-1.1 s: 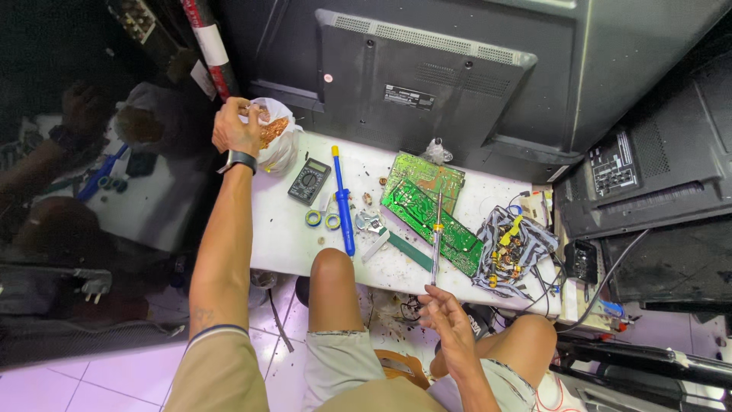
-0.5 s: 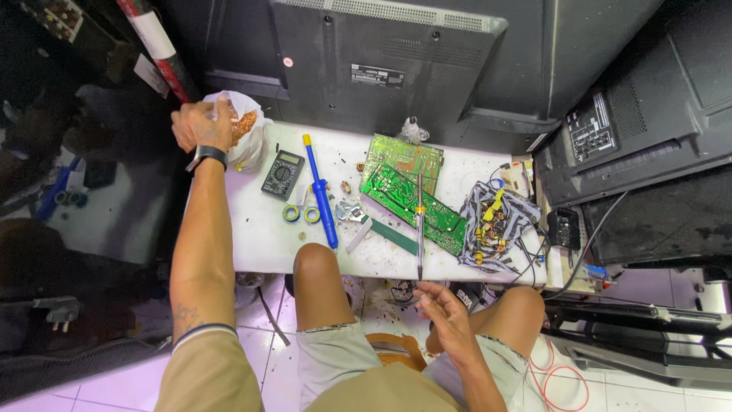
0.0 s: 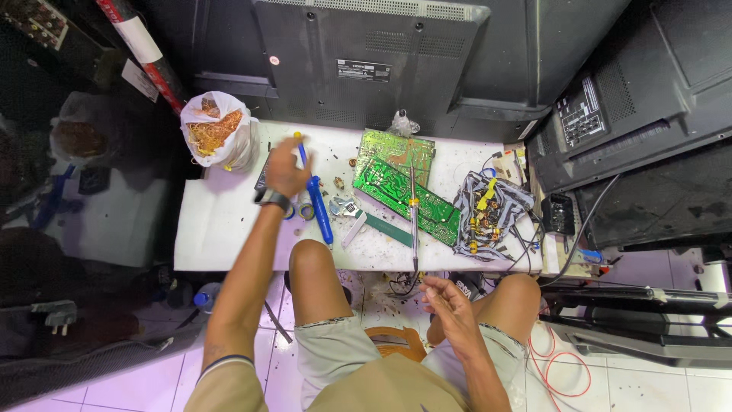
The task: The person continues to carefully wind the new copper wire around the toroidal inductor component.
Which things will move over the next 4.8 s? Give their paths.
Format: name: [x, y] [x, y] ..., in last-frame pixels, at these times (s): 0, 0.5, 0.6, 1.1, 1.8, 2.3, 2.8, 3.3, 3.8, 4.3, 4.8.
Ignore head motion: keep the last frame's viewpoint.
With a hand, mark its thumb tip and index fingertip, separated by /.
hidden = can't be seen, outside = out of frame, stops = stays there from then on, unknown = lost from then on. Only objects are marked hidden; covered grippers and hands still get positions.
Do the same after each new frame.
small cream inductor with copper winding: [339, 182] [357, 175] [373, 194] [416, 269] [415, 275] [412, 277] [416, 282] [418, 282] [393, 274] [391, 258] [392, 261]
left hand: [312, 153]/[308, 138] [367, 183]/[359, 164] [385, 206]/[374, 182] [428, 282]/[419, 253] [413, 286]/[412, 255] [410, 285]/[412, 255] [410, 287]/[416, 254] [404, 285]/[408, 256] [384, 274]/[395, 261] [382, 264]/[394, 249] [381, 269]/[389, 248]
right hand: [429, 293]/[425, 281] [448, 306]/[442, 294] [441, 302]/[436, 289] [429, 275]/[424, 256] [424, 283]/[422, 267] [417, 287]/[419, 269] [417, 295]/[426, 284] [420, 295]/[438, 273] [408, 319]/[412, 294] [436, 315]/[437, 300] [422, 306]/[422, 292]

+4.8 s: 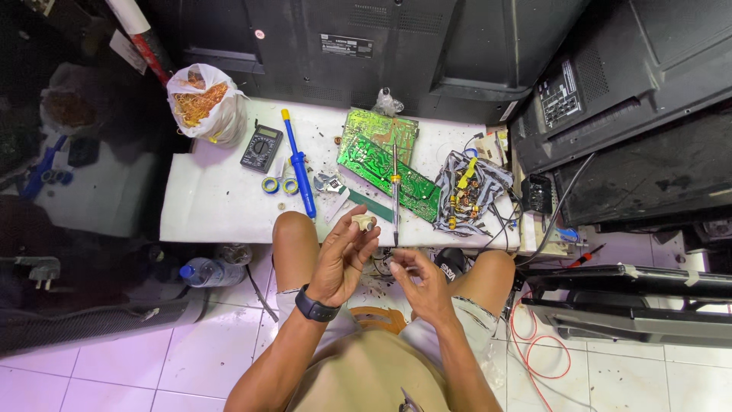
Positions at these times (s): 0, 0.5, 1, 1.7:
small cream inductor with copper winding: [364, 221] [351, 223] [348, 223] [353, 229]
left hand: [352, 227]/[362, 209] [342, 229]/[350, 225] [340, 227]/[352, 229] [345, 233]/[350, 232]
right hand: [392, 265]/[393, 253] [371, 251]/[374, 232] [364, 262]/[366, 245] [366, 259]/[368, 243]

